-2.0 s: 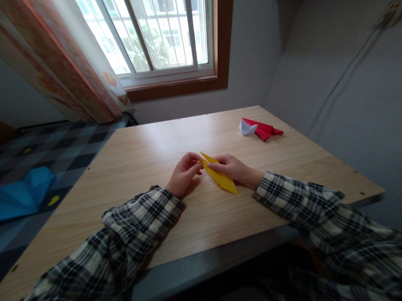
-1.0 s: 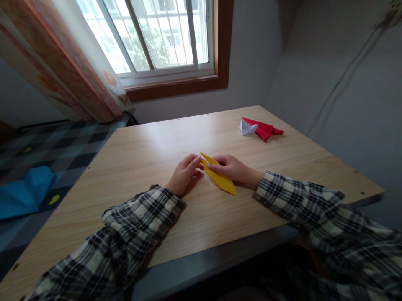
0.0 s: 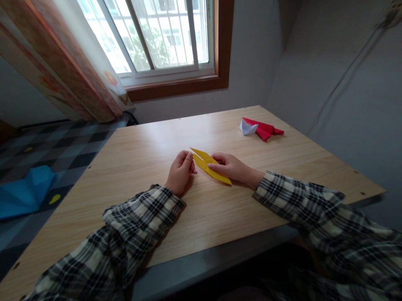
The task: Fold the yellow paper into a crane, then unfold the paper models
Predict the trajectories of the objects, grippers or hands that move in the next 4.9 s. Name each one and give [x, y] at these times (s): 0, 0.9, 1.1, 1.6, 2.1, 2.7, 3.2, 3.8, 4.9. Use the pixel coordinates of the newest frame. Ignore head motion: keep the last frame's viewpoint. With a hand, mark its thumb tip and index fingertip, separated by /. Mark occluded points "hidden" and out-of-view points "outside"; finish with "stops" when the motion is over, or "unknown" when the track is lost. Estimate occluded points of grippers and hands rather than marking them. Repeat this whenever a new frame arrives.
yellow paper crane: [210, 168] [210, 153] [211, 153] [202, 151] [203, 155] [207, 160] [208, 160] [210, 160] [212, 158]
left hand: [194, 152]/[194, 161] [212, 168]/[214, 176] [210, 166]/[212, 171] [198, 156]/[202, 159] [199, 159]/[203, 162] [201, 155]/[204, 161] stops
right hand: [207, 167]/[206, 167] [210, 155]/[211, 154] [208, 158]/[208, 156] [208, 158]/[200, 152] [207, 158]/[204, 161] [215, 149]/[216, 153] [212, 154]/[210, 160] [215, 147]/[215, 155] [218, 144]/[217, 154]

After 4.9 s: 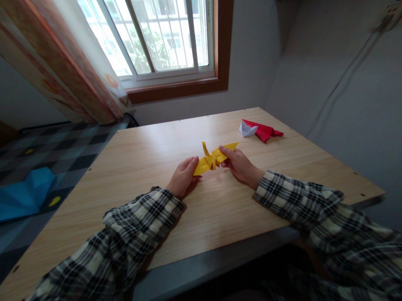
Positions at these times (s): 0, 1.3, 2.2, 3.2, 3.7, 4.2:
yellow paper crane: [212, 160] [211, 158] [213, 156] [213, 150] [220, 143] [235, 133]
left hand: [201, 157]/[204, 165] [200, 155]/[202, 164] [200, 157]/[200, 166] [196, 156]/[196, 160] [194, 157]/[195, 154] [193, 156]/[195, 155]
right hand: [218, 146]/[217, 156] [219, 144]/[219, 154] [223, 139]/[224, 150] [230, 135]/[232, 144] [238, 130]/[239, 138] [249, 136]/[246, 134]

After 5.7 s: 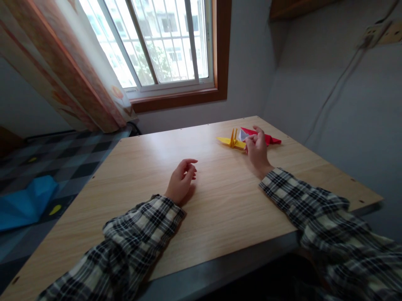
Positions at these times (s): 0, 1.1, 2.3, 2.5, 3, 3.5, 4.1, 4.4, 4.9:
yellow paper crane: [232, 143] [232, 143] [232, 143] [232, 143] [229, 141] [204, 163] [205, 161] [206, 163] [209, 165]
left hand: [195, 168]/[198, 164] [204, 180]/[201, 167] [202, 174]/[201, 166] [201, 175]/[200, 166] [201, 175]/[200, 166] [208, 170]/[206, 165] [201, 161]/[207, 165] [203, 161]/[209, 165] [206, 163]/[210, 168]
right hand: [247, 139]/[251, 126] [211, 178]/[210, 163] [238, 149]/[236, 141] [242, 149]/[238, 138] [236, 142]/[234, 142] [213, 165]/[210, 167] [220, 160]/[219, 151] [217, 162]/[218, 155] [220, 160]/[218, 157]

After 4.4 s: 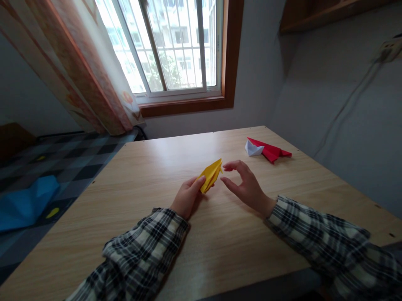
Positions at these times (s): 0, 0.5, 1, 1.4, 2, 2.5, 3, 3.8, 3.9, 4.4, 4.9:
yellow paper crane: [210, 176] [213, 179] [214, 180] [214, 181] [210, 176] [213, 178] [209, 184] [209, 183] [210, 185] [211, 176] [216, 177]
left hand: [207, 176]/[213, 179] [210, 178]/[215, 183] [213, 180]/[216, 186] [214, 183]/[217, 188] [211, 180]/[213, 182] [211, 180]/[216, 182] [207, 176]/[209, 177] [209, 178]/[211, 178] [208, 178]/[210, 176] [218, 190]/[213, 178] [216, 190]/[213, 182]
right hand: [222, 177]/[224, 170] [226, 175]/[224, 173] [227, 170]/[225, 172] [226, 171]/[224, 172] [222, 178]/[223, 179] [218, 185]/[215, 184] [218, 188]/[214, 194] [217, 187]/[216, 188] [217, 187]/[217, 188] [218, 184]/[219, 183] [217, 188]/[213, 186]

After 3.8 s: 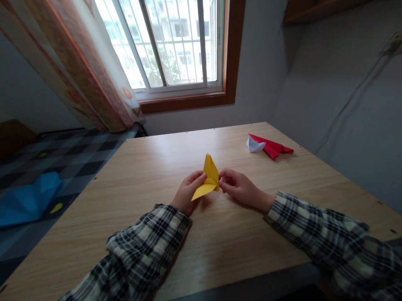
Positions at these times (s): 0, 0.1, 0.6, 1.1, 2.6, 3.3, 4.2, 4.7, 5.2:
yellow paper crane: [210, 179] [210, 181] [211, 172] [217, 173] [211, 170] [213, 180] [209, 178] [212, 184] [213, 185]
left hand: [209, 174]/[211, 174] [209, 174]/[210, 172] [218, 186]/[214, 174] [217, 186]/[214, 178] [210, 175]/[211, 174] [211, 178]/[211, 177] [206, 172]/[203, 172] [209, 175]/[206, 172] [213, 179]/[205, 169]
right hand: [217, 183]/[217, 184] [218, 183]/[218, 184] [219, 180]/[219, 179] [218, 184]/[214, 182] [219, 180]/[211, 187] [216, 184]/[214, 165] [215, 188]/[211, 188] [219, 179]/[220, 189] [218, 180]/[218, 179]

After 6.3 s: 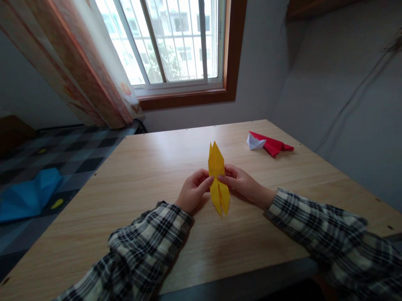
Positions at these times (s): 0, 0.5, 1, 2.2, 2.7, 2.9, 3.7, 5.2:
yellow paper crane: [217, 177] [217, 176] [220, 174] [219, 175] [214, 174] [214, 175] [216, 175] [215, 168]
left hand: [216, 178]/[215, 179] [216, 177]/[213, 178] [218, 181]/[209, 174] [212, 178]/[208, 174] [208, 177]/[211, 172] [212, 179]/[212, 170] [212, 178]/[212, 166] [221, 185]/[219, 176]
right hand: [217, 178]/[214, 172] [218, 175]/[221, 176] [220, 170]/[224, 170] [220, 170]/[221, 174] [220, 174]/[224, 171] [220, 176]/[217, 169] [222, 173]/[228, 166] [223, 169]/[221, 167]

